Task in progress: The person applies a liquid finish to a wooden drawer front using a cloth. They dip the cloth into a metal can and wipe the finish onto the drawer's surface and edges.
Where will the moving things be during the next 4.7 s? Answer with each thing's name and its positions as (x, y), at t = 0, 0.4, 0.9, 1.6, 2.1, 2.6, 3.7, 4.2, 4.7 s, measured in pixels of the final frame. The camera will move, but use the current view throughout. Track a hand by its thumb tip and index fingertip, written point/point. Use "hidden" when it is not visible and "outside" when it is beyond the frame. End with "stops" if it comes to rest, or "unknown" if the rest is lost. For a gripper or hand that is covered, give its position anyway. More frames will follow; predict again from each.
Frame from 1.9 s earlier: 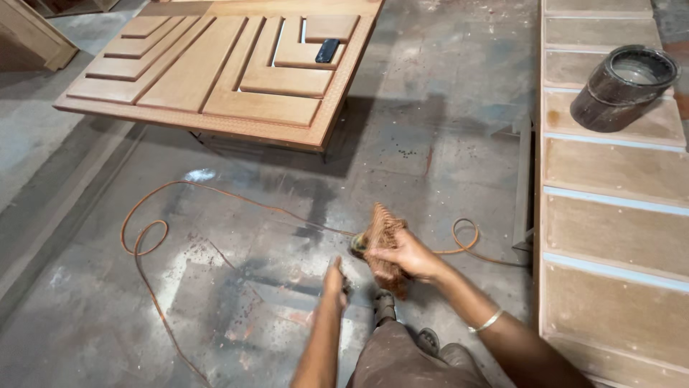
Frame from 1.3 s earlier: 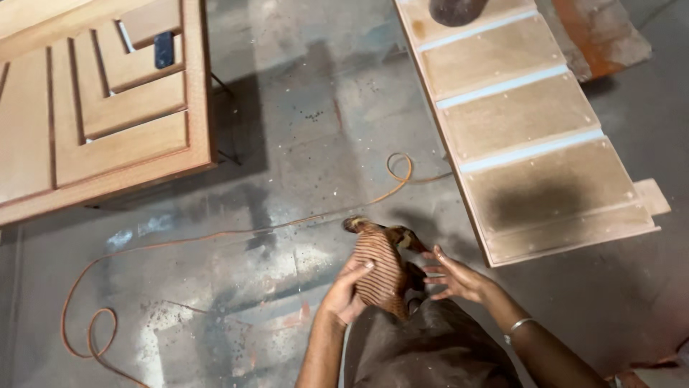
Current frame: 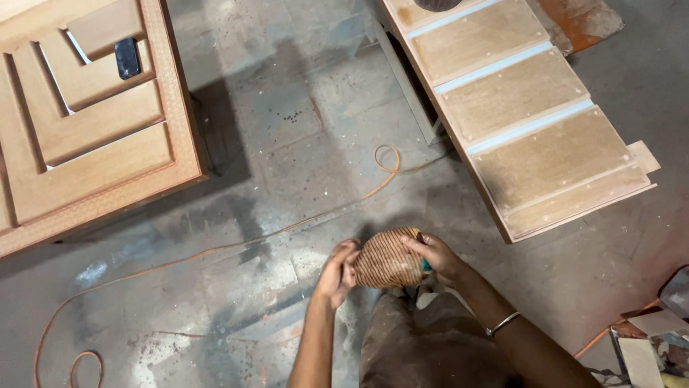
brown striped cloth: (390, 260) (422, 244) (533, 187) (577, 156) (528, 119) (571, 41) (524, 52) (557, 59) (549, 83)
dark open metal can: (436, 3) (436, 3) (436, 3) (436, 3) outside outside (524, 34) (513, 52) outside
left hand: (357, 245)/(364, 239) (408, 238)/(407, 232) (516, 189)/(504, 183) (499, 128)/(494, 126) (425, 0)/(389, 14) (451, 26)/(414, 19) (491, 85)/(463, 67) (489, 67)/(462, 77) (497, 118)/(484, 115)
right hand: (405, 237)/(396, 242) (452, 227)/(447, 220) (556, 172)/(541, 159) (594, 153)/(571, 149) (552, 123)/(530, 113) (591, 33)/(571, 32) (520, 40)/(509, 50) (571, 47)/(550, 46) (567, 70)/(535, 80)

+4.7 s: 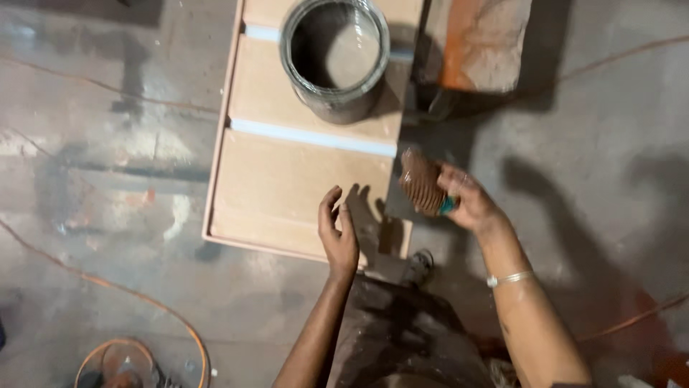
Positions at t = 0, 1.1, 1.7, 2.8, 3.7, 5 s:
brown striped cloth: (424, 183) (399, 178) (404, 176) (387, 154) (390, 42) (394, 81)
left hand: (342, 205)/(336, 189) (384, 106)/(370, 86) (380, 102)/(364, 84) (366, 106)/(352, 90) (369, 143)/(353, 126) (408, 57)/(394, 51)
right hand: (445, 181)/(419, 166) (392, 189)/(397, 164) (411, 187)/(405, 164) (383, 164)/(390, 141) (392, 60)/(396, 35) (394, 84)/(391, 60)

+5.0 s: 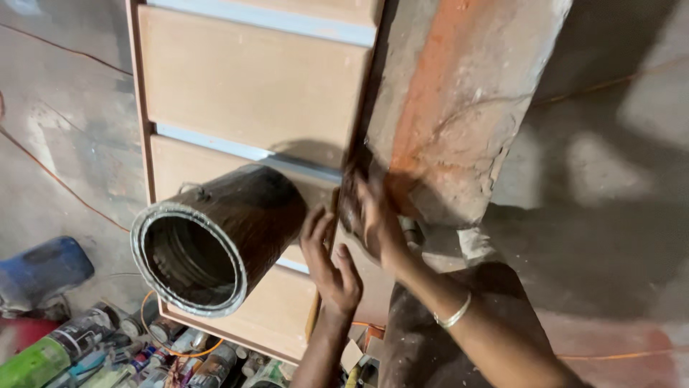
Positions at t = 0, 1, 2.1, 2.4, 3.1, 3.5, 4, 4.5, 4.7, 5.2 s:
brown striped cloth: (354, 202) (385, 230) (325, 172) (159, 215) (234, 200) (295, 199) (341, 46) (284, 66) outside outside
left hand: (337, 241)/(326, 215) (305, 189)/(307, 168) (270, 233)/(280, 210) (289, 246)/(303, 233) (301, 259)/(316, 254) (311, 258)/(323, 251) (251, 51)/(262, 49) outside outside outside
right hand: (354, 205)/(357, 166) (389, 250)/(392, 227) (326, 181)/(313, 134) (169, 218)/(155, 196) (222, 185)/(213, 188) (287, 174)/(285, 176) (343, 29)/(339, 24) (279, 76)/(280, 38) outside outside

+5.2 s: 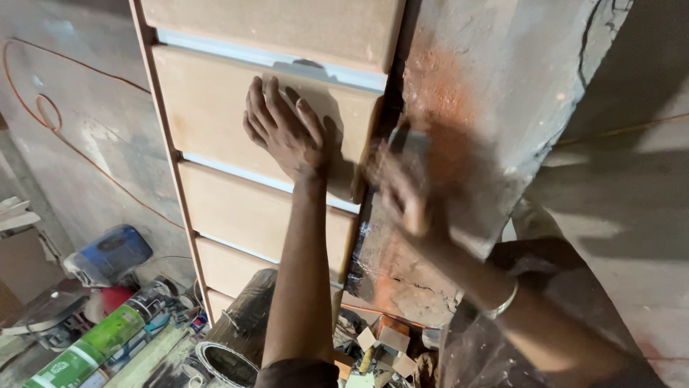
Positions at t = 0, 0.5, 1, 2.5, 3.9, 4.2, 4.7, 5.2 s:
brown striped cloth: (382, 167) (384, 148) (371, 175) (364, 126) (388, 48) outside outside outside
left hand: (299, 101)/(271, 78) (295, 89)/(267, 68) (293, 91)/(265, 64) (299, 42)/(262, 19) (309, 36)/(277, 9) (315, 30)/outside outside outside
right hand: (387, 186)/(390, 153) (390, 170)/(389, 144) (372, 176)/(378, 146) (375, 153)/(368, 116) (390, 64)/(387, 22) outside outside outside

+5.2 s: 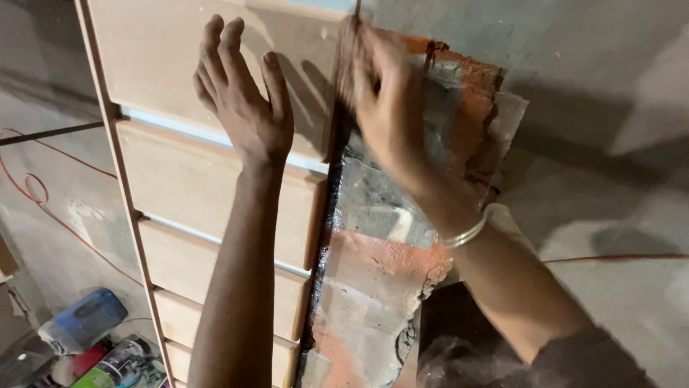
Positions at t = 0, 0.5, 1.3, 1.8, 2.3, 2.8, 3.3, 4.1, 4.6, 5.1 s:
brown striped cloth: (351, 63) (348, 149) (327, 178) (360, 6) outside outside outside outside outside outside
left hand: (267, 55)/(237, 23) (268, 40)/(213, 3) (269, 31)/outside (294, 23)/outside (299, 34)/outside (303, 29)/outside (301, 26)/outside (305, 10)/outside (309, 5)/outside (306, 10)/outside
right hand: (356, 62)/(356, 29) (346, 170)/(352, 127) (333, 185)/(329, 159) (351, 10)/outside unknown

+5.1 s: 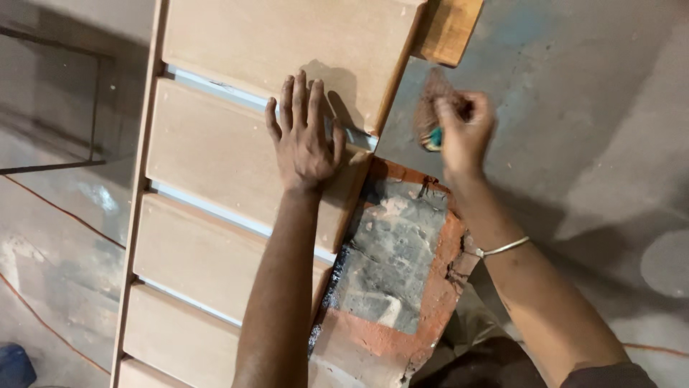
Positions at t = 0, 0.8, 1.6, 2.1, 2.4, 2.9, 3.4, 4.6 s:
brown striped cloth: (435, 110) (397, 359) outside outside outside outside outside outside
left hand: (335, 123)/(316, 78) outside/(327, 378) outside outside outside outside outside outside
right hand: (444, 93)/(455, 89) (429, 378)/(396, 333) outside outside outside outside outside outside

